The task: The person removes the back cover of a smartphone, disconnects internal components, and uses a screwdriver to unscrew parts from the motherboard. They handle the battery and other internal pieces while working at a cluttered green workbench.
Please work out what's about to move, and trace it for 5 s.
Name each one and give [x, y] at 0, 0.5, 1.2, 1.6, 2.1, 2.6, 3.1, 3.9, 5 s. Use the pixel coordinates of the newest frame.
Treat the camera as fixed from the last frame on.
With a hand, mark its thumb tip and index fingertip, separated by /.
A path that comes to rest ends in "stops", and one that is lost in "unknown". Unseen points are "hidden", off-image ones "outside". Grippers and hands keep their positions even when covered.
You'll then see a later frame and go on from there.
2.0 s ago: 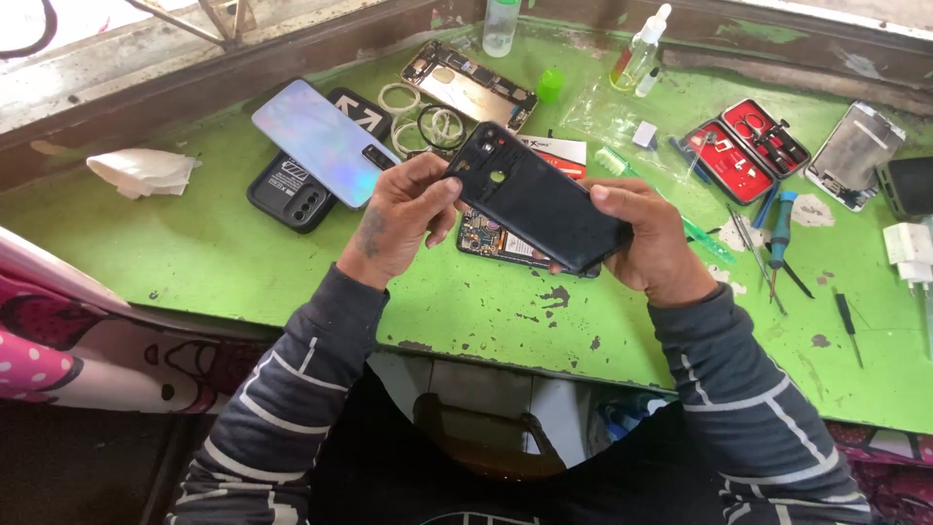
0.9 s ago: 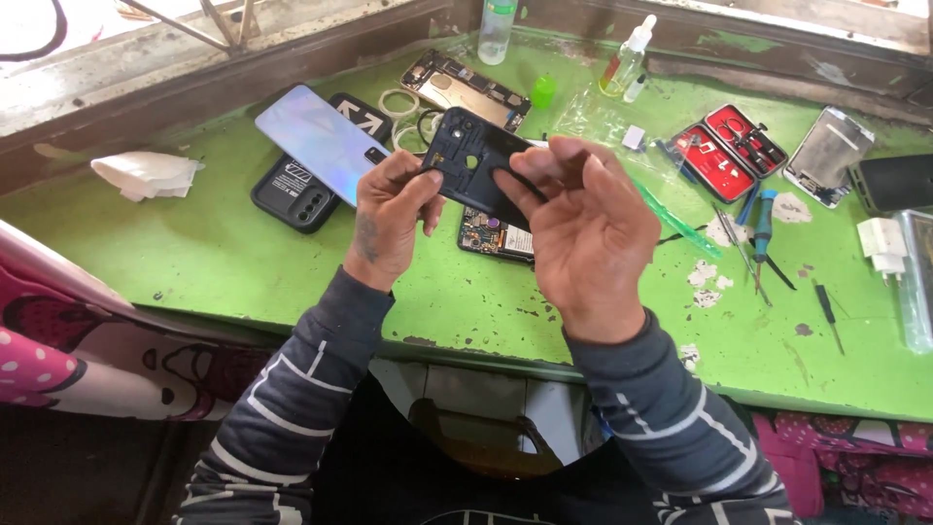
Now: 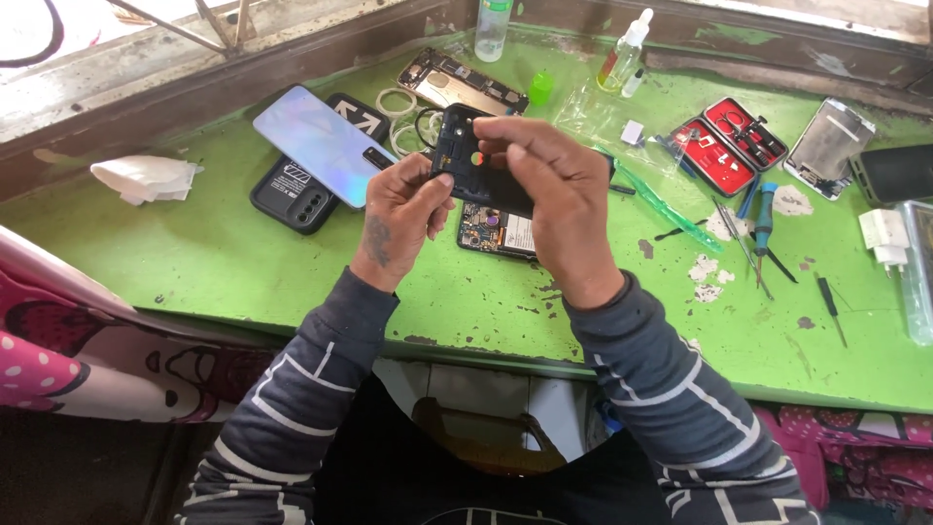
purple phone back cover with black inside: [507, 163] [492, 171] [465, 140] [467, 145] [493, 158] [539, 131] [566, 118] [565, 117] [558, 112]
black motherboard cover plate: [461, 146] [463, 125] [623, 172] [621, 170] hidden hidden hidden hidden hidden
left hand: [444, 183]/[451, 191] [431, 170]/[440, 179] [382, 147]/[387, 163] [385, 146]/[388, 164] [405, 150]/[412, 165] [381, 141]/[414, 137] [331, 183]/[400, 172] [237, 416]/[326, 370] [484, 207]/[493, 201]
right hand: [521, 150]/[482, 126] [500, 150]/[468, 136] [645, 151]/[628, 141] [638, 155]/[623, 146] [555, 182]/[548, 144] [598, 168]/[596, 160] [622, 164]/[613, 158] [624, 163]/[615, 157] [612, 135]/[609, 112]

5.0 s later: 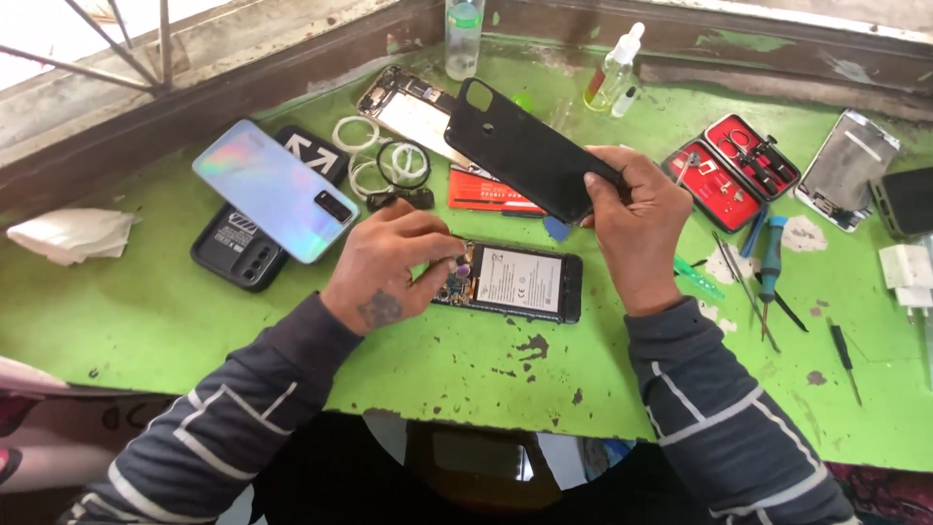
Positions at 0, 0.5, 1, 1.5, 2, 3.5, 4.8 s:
purple phone back cover with black inside: [534, 152] [521, 155] [515, 160] [513, 164] [512, 163] [507, 181] [499, 207]
right hand: [595, 177]/[592, 153] [585, 178]/[583, 156] [579, 182]/[577, 160] [576, 186]/[572, 165] [572, 187]/[566, 166] [577, 184]/[567, 181] [570, 221]/[548, 206]

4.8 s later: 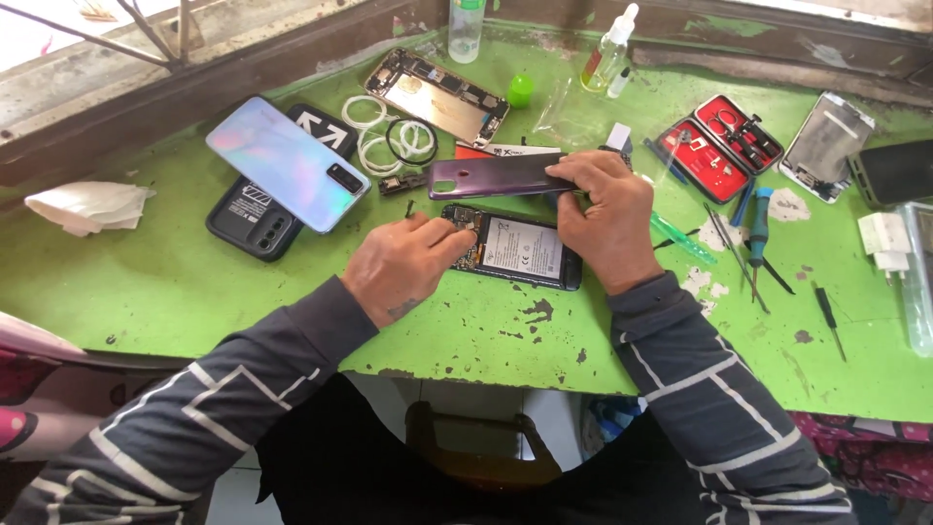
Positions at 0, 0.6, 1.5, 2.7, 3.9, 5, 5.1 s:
opened smartphone with exposed battery: [510, 246] [510, 246] [510, 246] [510, 246] [498, 258] stops
left hand: [459, 246]/[466, 238] [450, 247]/[460, 234] [445, 245]/[445, 245] [441, 253]/[447, 256] stops
right hand: [572, 190]/[552, 174] [569, 201]/[544, 176] [565, 201]/[543, 177] [557, 206]/[537, 176] [482, 233]/[469, 224] [455, 223]/[455, 217] [456, 226]/[456, 218]

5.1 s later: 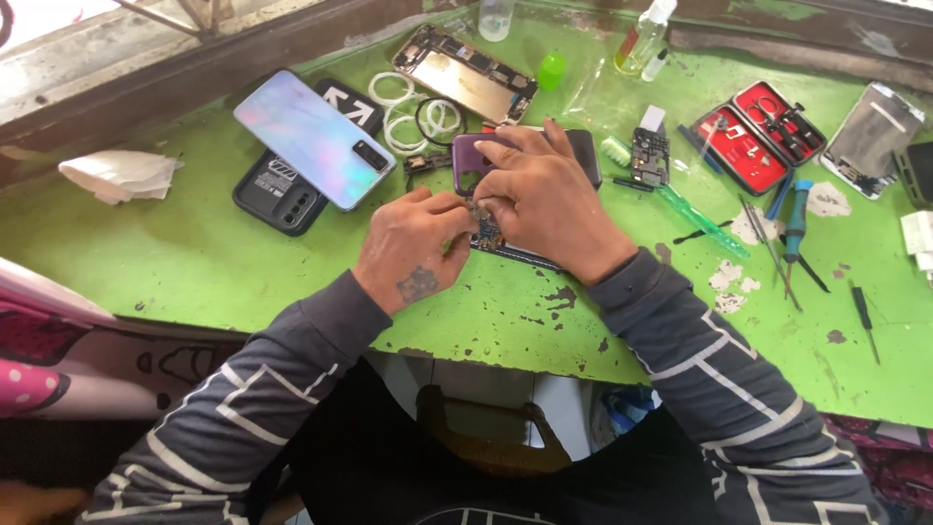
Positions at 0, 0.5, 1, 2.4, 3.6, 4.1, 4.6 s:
left hand: [469, 233]/[467, 237] [467, 227]/[466, 228] [462, 228]/[469, 232] [466, 210]/[470, 194] [465, 216]/[467, 210] [460, 233]/[461, 217] [467, 234]/[466, 223]
right hand: [481, 206]/[482, 198] [477, 209]/[478, 199] [483, 197]/[477, 196] [494, 193]/[487, 190] [501, 196]/[497, 194] [511, 203]/[511, 197] [560, 243]/[556, 233]

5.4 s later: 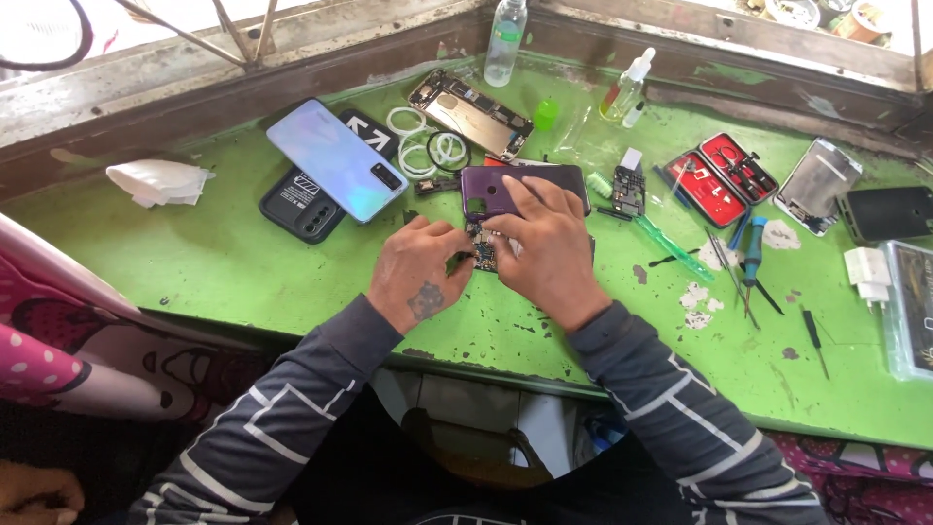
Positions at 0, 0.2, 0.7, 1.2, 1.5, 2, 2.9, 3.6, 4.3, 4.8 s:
left hand: [470, 260]/[466, 253] [471, 257]/[465, 248] [465, 246]/[460, 234] [469, 242]/[464, 230] [462, 237]/[465, 228] [462, 233]/[467, 228] [465, 237]/[469, 231] [467, 237]/[470, 234] [468, 231]/[471, 230] [467, 229]/[469, 226]
right hand: [498, 240]/[491, 228] [487, 234]/[483, 223] [481, 235]/[478, 231] [484, 239]/[480, 232] [480, 238]/[479, 230] [478, 237]/[479, 232] [506, 235]/[505, 233] [593, 196]/[588, 194] [655, 187]/[647, 181] [614, 218]/[609, 213]

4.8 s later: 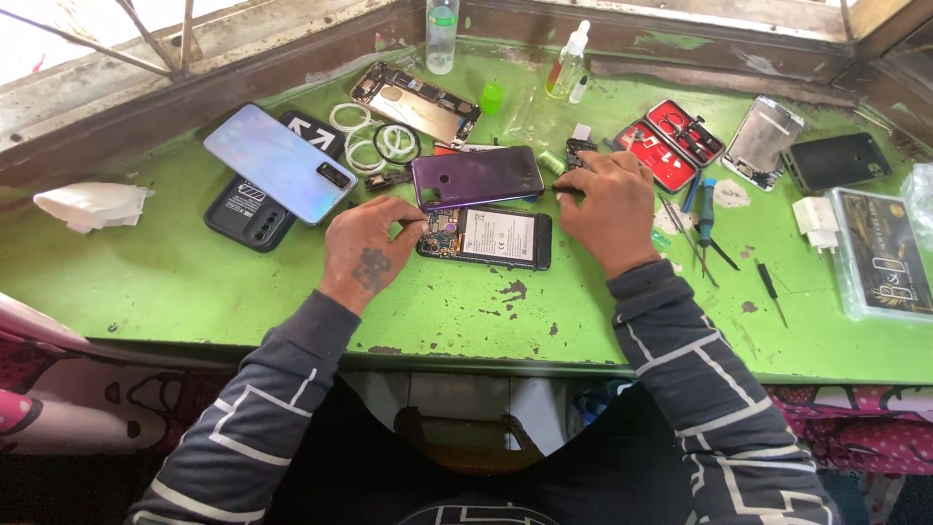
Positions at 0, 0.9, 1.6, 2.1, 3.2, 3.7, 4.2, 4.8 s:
small black precision screwdriver: [569, 191] [585, 195] [590, 203] [590, 203] [590, 203] [592, 203] [611, 197] [606, 188]
left hand: [420, 218]/[422, 215] [333, 187]/[353, 183] [185, 207]/[280, 177] [299, 203]/[311, 193] [456, 188]/[456, 166] [454, 177]/[448, 154] [458, 177]/[453, 153] [463, 186]/[456, 159]
right hand: [567, 193]/[562, 188] [579, 187]/[579, 190] [329, 281]/[303, 258] [575, 201]/[549, 206] [611, 205]/[615, 196] [597, 210]/[603, 205] [608, 197]/[607, 201] [610, 195]/[614, 193]

